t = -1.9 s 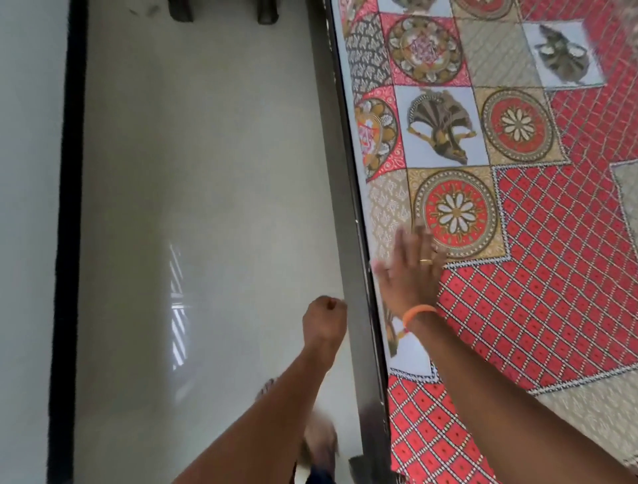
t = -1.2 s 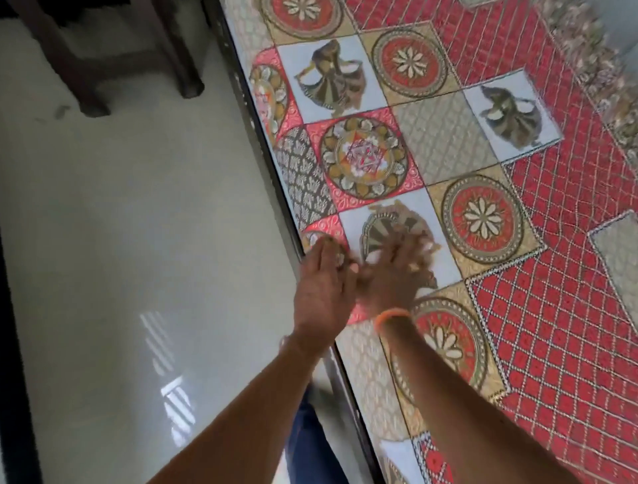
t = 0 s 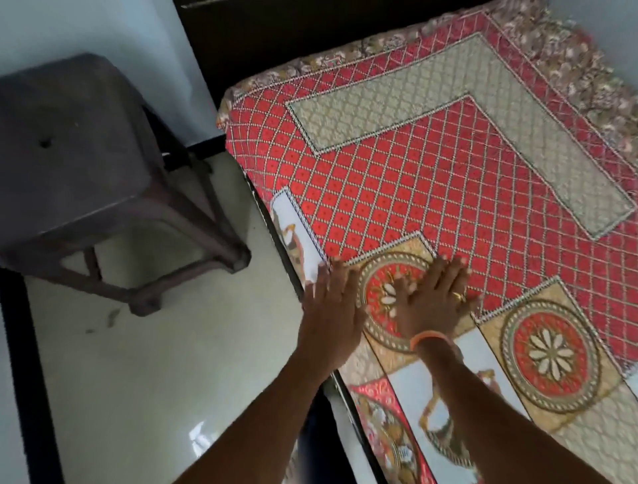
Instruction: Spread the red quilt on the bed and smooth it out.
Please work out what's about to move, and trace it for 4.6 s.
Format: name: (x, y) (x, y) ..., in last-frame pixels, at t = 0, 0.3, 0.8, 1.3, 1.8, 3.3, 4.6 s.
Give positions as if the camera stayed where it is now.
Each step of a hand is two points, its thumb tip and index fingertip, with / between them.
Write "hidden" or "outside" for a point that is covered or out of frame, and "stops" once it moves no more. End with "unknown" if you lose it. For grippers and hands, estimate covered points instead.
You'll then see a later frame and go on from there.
left hand: (359, 299)/(346, 266) (310, 231)/(297, 209) (289, 132)/(272, 111) (263, 75)/(256, 67) (247, 109)/(234, 92) (479, 361)/(494, 321) outside
right hand: (396, 273)/(436, 258) (299, 246)/(305, 210) (344, 113)/(376, 106) (283, 57)/(295, 53) (247, 103)/(247, 96) (551, 369)/(597, 382) outside

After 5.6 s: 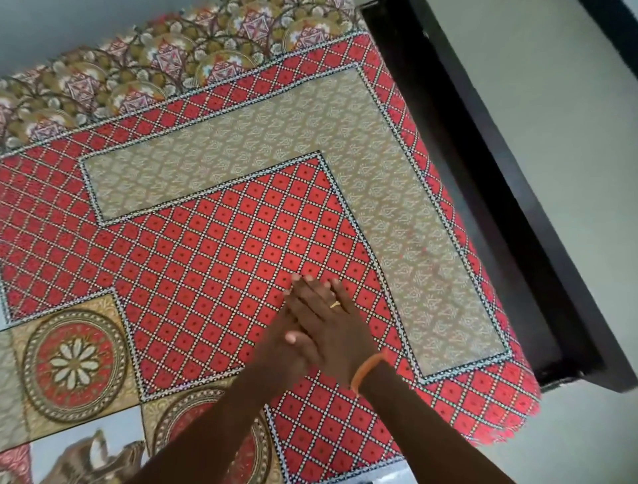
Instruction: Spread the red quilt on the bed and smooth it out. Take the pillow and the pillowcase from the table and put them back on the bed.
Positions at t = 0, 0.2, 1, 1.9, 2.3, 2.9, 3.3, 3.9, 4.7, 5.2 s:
right hand: (294, 327)/(295, 290) (360, 301)/(367, 260) (534, 340)/(525, 345) (526, 315)/(501, 326) (487, 338)/(514, 316) (480, 261)/(476, 258) (515, 346)/(511, 346) outside unknown

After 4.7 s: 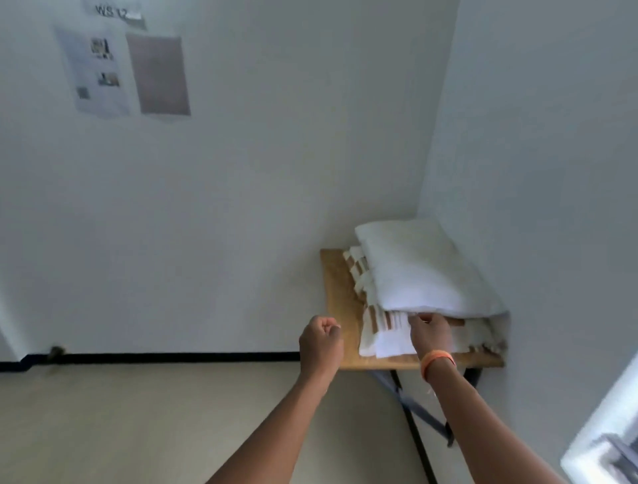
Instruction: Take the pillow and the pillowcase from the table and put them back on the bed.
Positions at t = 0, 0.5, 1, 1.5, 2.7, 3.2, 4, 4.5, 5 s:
white pillow: (424, 267) (424, 267) (412, 254) (411, 250) hidden hidden hidden hidden hidden
left hand: (332, 326)/(335, 321) (386, 253)/(376, 256) (395, 252)/(369, 261) (396, 240)/(381, 239) unknown
right hand: (411, 315)/(412, 320) (452, 251)/(462, 252) (437, 251)/(454, 255) (438, 246)/(449, 259) unknown

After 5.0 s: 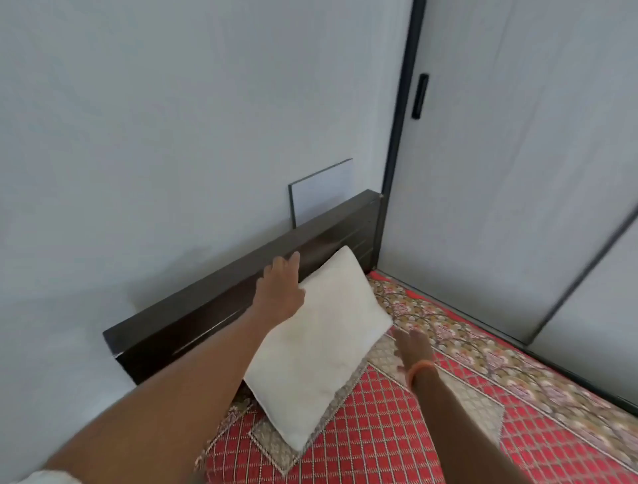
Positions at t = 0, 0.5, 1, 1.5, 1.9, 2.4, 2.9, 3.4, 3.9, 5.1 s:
left hand: (301, 287)/(293, 252) outside unknown
right hand: (390, 330)/(400, 335) outside unknown

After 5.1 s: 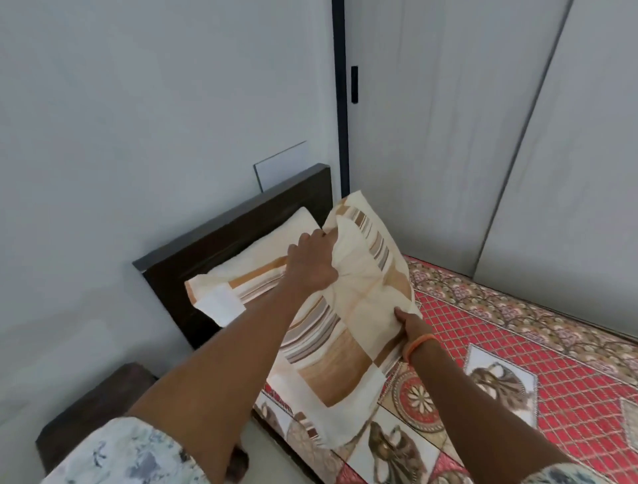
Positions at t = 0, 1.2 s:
pillow in cream and brown striped pillowcase: (334, 304) (299, 279)
left hand: (337, 268)/(335, 231) (272, 270)/(260, 268)
right hand: (386, 308)/(392, 317) (312, 297)/(315, 310)

